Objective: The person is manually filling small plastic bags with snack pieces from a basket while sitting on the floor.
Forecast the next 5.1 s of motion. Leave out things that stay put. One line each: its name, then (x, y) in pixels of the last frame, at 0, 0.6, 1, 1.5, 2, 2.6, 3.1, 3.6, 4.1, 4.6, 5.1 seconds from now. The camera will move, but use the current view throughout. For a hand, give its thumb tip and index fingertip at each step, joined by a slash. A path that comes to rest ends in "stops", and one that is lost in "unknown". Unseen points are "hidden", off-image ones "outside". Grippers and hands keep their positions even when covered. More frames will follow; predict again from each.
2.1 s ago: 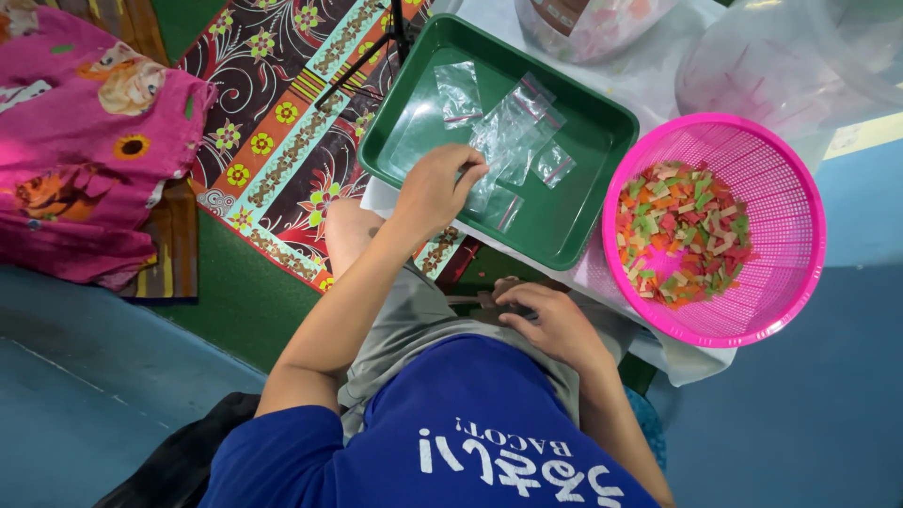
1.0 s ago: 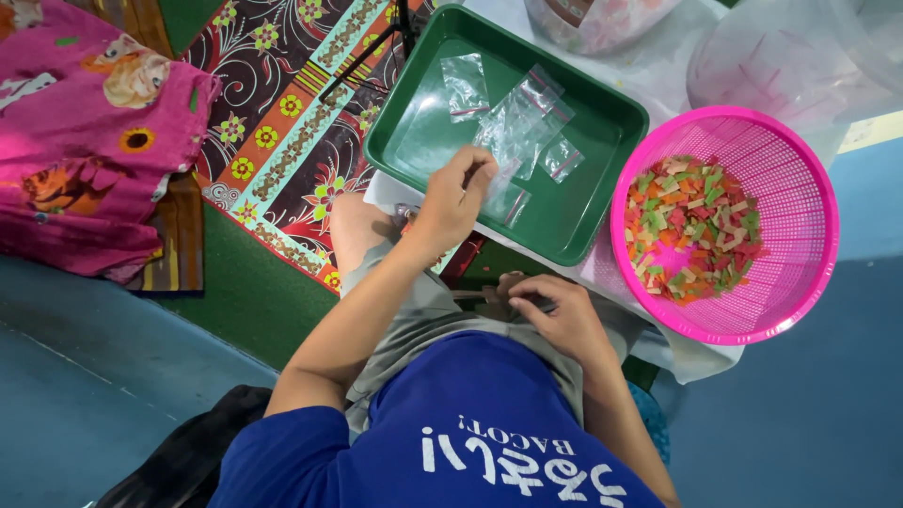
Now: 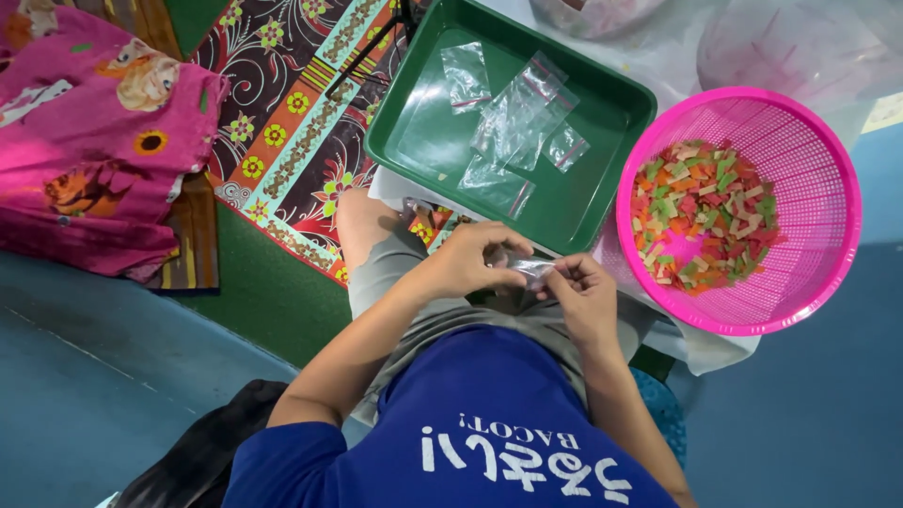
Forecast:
small clear zip bag: (528, 268) (526, 263) (517, 259) (518, 255) (521, 278) (522, 277) (528, 277) (523, 274) (540, 275) (531, 236) (516, 211)
left hand: (524, 287)/(527, 250) (513, 246)/(517, 250) (513, 278)/(520, 240) (495, 233)/(512, 209) (519, 268)/(519, 268) (513, 288)/(514, 283) (517, 276)/(523, 270) (518, 278)/(506, 280) (505, 285)/(538, 274) (523, 244)/(531, 234) (513, 218)/(516, 205)
right hand: (547, 270)/(552, 267) (544, 266)/(545, 264) (547, 267)/(549, 261) (543, 272)/(549, 254) (526, 278)/(534, 251) (520, 284)/(530, 277) (536, 277)/(539, 272) (535, 286)/(537, 284) (560, 285)/(564, 276) (640, 260)/(660, 207) (652, 253)/(650, 245)

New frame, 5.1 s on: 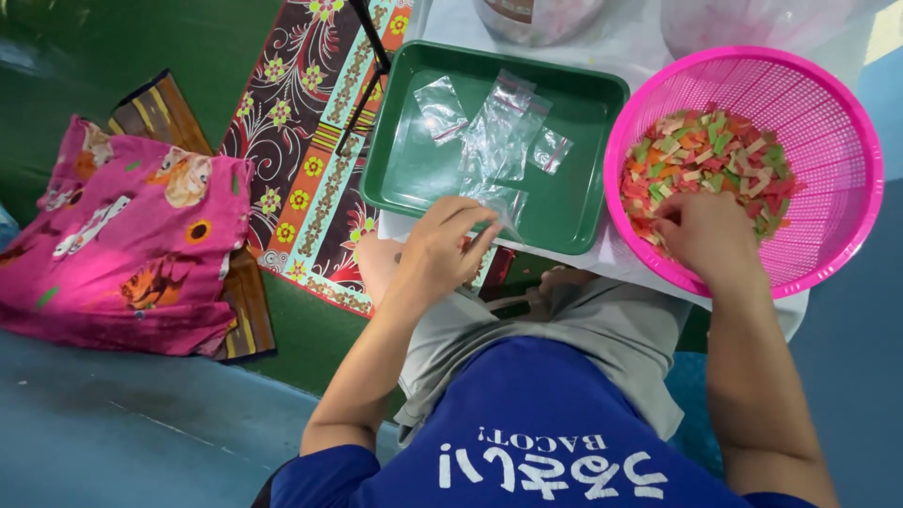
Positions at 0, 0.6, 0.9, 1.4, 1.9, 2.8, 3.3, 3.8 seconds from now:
orange snack piece: hidden hidden (569, 188) (503, 200) (504, 209) (502, 211) (505, 214) hidden
left hand: (494, 229)/(492, 216) (492, 208)/(487, 198) (498, 208)/(491, 185) (498, 216)/(490, 192) (498, 225)/(497, 198) (497, 226)/(494, 200) (500, 227)/(501, 203) (512, 226)/(512, 226)
right hand: (666, 227)/(664, 218) (672, 201)/(680, 171) (573, 197)/(575, 182) (554, 196)/(555, 181) (644, 253)/(642, 237) (607, 211)/(606, 193) (518, 226)/(522, 197) (523, 233)/(522, 221)

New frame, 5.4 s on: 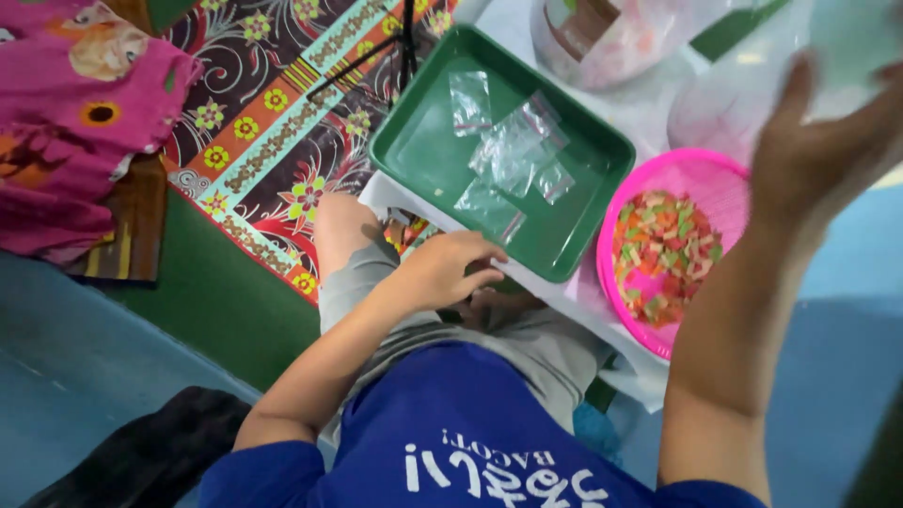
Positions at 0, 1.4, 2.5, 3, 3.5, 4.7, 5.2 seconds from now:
small clear zip bag: hidden hidden hidden (511, 151) (456, 171) (522, 313) (493, 337)
small clear zip bag: hidden hidden hidden hidden (460, 122) (493, 206) (493, 206)
left hand: (494, 277)/(501, 260) (392, 244)/(398, 251) (491, 178)/(507, 146) (497, 159)/(497, 158) (430, 137)/(438, 135) (517, 155)/(507, 127) (481, 334)/(486, 331)
right hand: (807, 60)/(875, 66) (468, 376)/(457, 353) (499, 313)/(507, 305) (506, 320)/(505, 309) (474, 340)/(471, 318) (518, 335)/(528, 321) (490, 353)/(491, 340)

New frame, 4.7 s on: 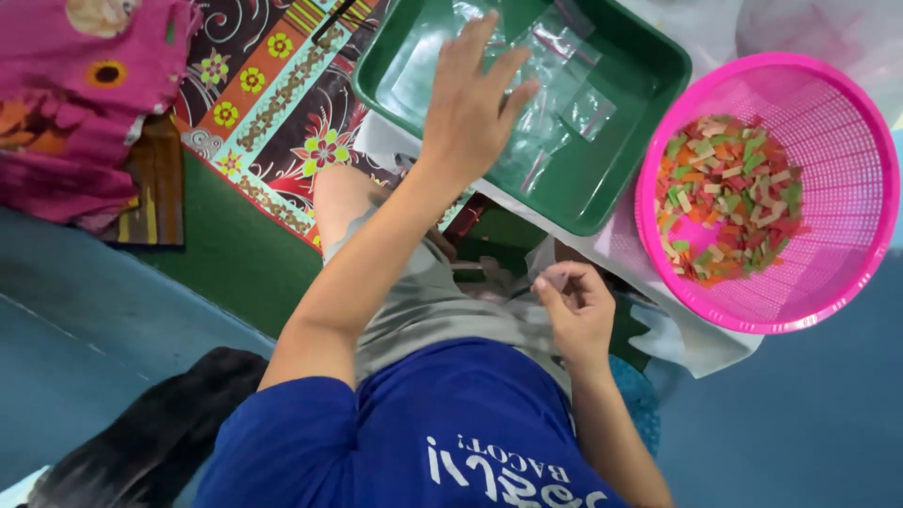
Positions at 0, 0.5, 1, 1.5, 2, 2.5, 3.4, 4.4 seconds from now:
small clear zip bag: (546, 265) (514, 291) (519, 281) (508, 267) (515, 284) (508, 269) (536, 284) (529, 222)
left hand: (536, 86)/(524, 53) (501, 288)/(507, 285) (501, 277)/(506, 272) (507, 297)/(509, 293) (508, 290)/(512, 293) (509, 293)/(508, 289) (533, 286)/(529, 282) (513, 231)/(519, 219)
right hand: (542, 288)/(552, 274) (512, 307)/(513, 294) (532, 277)/(551, 269) (510, 293)/(520, 277) (520, 285)/(522, 285) (510, 290)/(519, 281) (594, 280)/(602, 271) (706, 223)/(708, 208)

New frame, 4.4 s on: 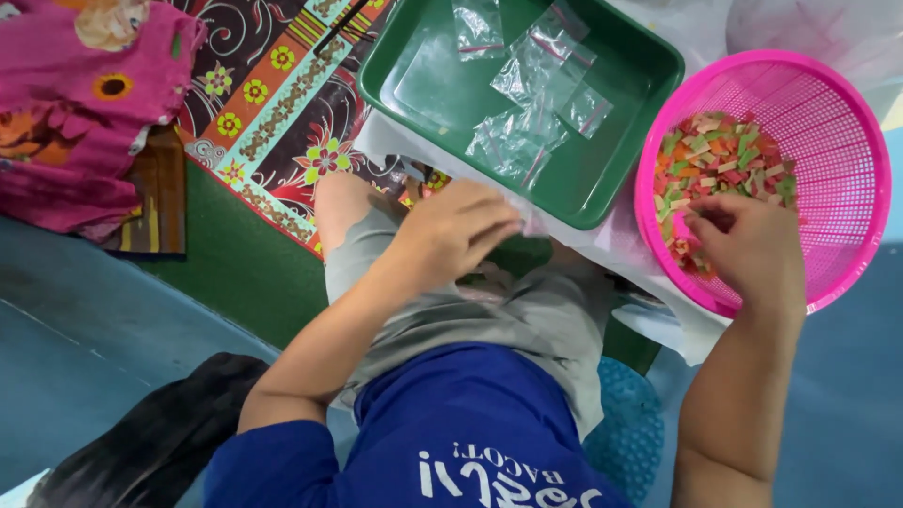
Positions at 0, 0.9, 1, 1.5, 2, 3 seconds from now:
small clear zip bag: (525, 219) (512, 166) (510, 163) (535, 133) (529, 131) (570, 240)
green and beige snack pieces: hidden (716, 197) (720, 193) (610, 132) (544, 132) hidden
left hand: (509, 228)/(516, 215) (508, 164)/(508, 158) (508, 160)/(509, 154) (527, 151)/(520, 122) (518, 153)/(514, 117) (541, 220)/(549, 219)
right hand: (695, 222)/(697, 208) (715, 208)/(727, 193) (717, 203)/(728, 188) (610, 136)/(617, 119) (549, 126)/(546, 105) (555, 246)/(568, 214)

